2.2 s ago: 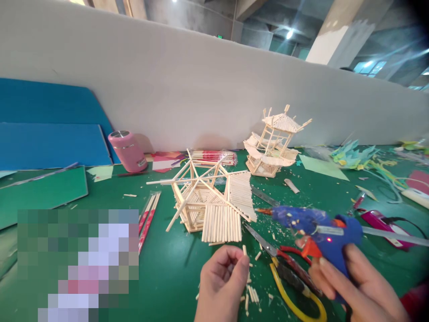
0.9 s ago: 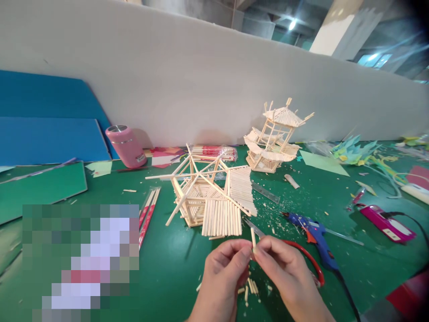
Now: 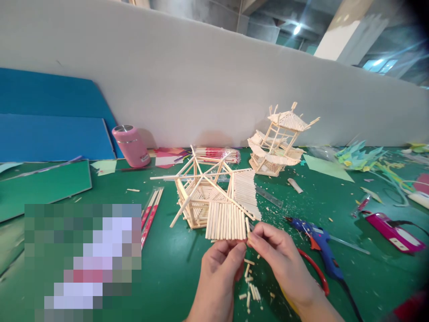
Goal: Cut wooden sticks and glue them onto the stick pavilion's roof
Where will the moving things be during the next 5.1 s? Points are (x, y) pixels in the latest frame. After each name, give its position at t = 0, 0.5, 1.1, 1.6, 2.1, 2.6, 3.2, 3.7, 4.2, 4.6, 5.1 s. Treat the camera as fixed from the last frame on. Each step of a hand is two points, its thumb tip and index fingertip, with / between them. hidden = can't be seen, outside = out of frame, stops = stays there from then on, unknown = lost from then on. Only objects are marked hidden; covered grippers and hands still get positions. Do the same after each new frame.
left hand: (248, 244)/(248, 249) (248, 241)/(247, 247) (248, 241)/(247, 250) (249, 240)/(248, 250) (244, 238)/(244, 254) (243, 234)/(242, 255) (242, 236)/(241, 255) (242, 235)/(241, 254) (242, 235)/(241, 254) (240, 236)/(242, 255) (244, 240)/(248, 252)
right hand: (250, 233)/(258, 253) (248, 231)/(254, 250) (247, 229)/(254, 250) (251, 229)/(252, 245) (249, 230)/(250, 242) (246, 234)/(250, 242) (250, 227)/(248, 235) (247, 225)/(246, 233) (246, 223)/(243, 228) (248, 223)/(244, 236) (251, 218)/(243, 227)

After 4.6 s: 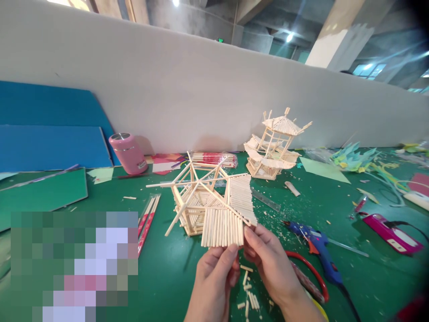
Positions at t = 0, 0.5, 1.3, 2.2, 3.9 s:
left hand: (236, 243)/(238, 262) (240, 247)/(244, 259) (204, 305)/(207, 307) (243, 312)/outside (237, 306)/(242, 310)
right hand: (244, 229)/(241, 243) (247, 224)/(239, 234) (278, 279)/(276, 273) (244, 301)/(239, 310) (245, 299)/(240, 294)

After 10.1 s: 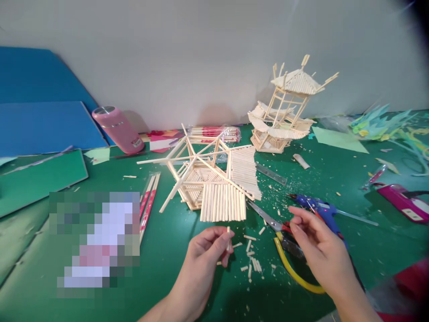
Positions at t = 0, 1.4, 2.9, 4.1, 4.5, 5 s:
short wooden stick: (229, 235) (254, 211) (246, 207) (245, 207) (246, 206) (254, 227)
left hand: (232, 231)/(235, 239) (259, 229)/(256, 226) (236, 215)/(244, 232) (236, 215)/(243, 238) (235, 216)/(243, 240) (257, 228)/(262, 237)
right hand: (294, 225)/(290, 212) (254, 218)/(259, 237) (246, 210)/(251, 228) (244, 209)/(249, 225) (244, 208)/(248, 225) (251, 238)/(256, 253)

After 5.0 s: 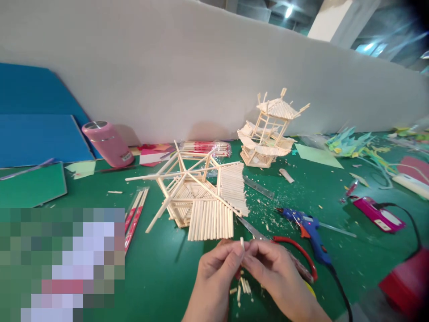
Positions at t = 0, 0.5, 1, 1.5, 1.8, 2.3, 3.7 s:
scissors with red and yellow handles: (273, 243) (274, 248) (285, 250) (262, 285) (259, 292) (254, 297) (249, 302)
short wooden stick: (242, 245) (225, 261) (212, 268) (209, 267) (209, 267) (212, 270) (205, 267)
left hand: (244, 246)/(249, 255) (229, 263)/(232, 275) (214, 266)/(218, 276) (213, 267)/(215, 274) (210, 266)/(213, 273) (213, 269)/(217, 274) (209, 268)/(212, 288)
right hand: (239, 257)/(245, 273) (301, 277)/(291, 250) (293, 272)/(292, 255) (267, 315)/(264, 271) outside/(264, 274) outside/(257, 279) outside/(245, 292)

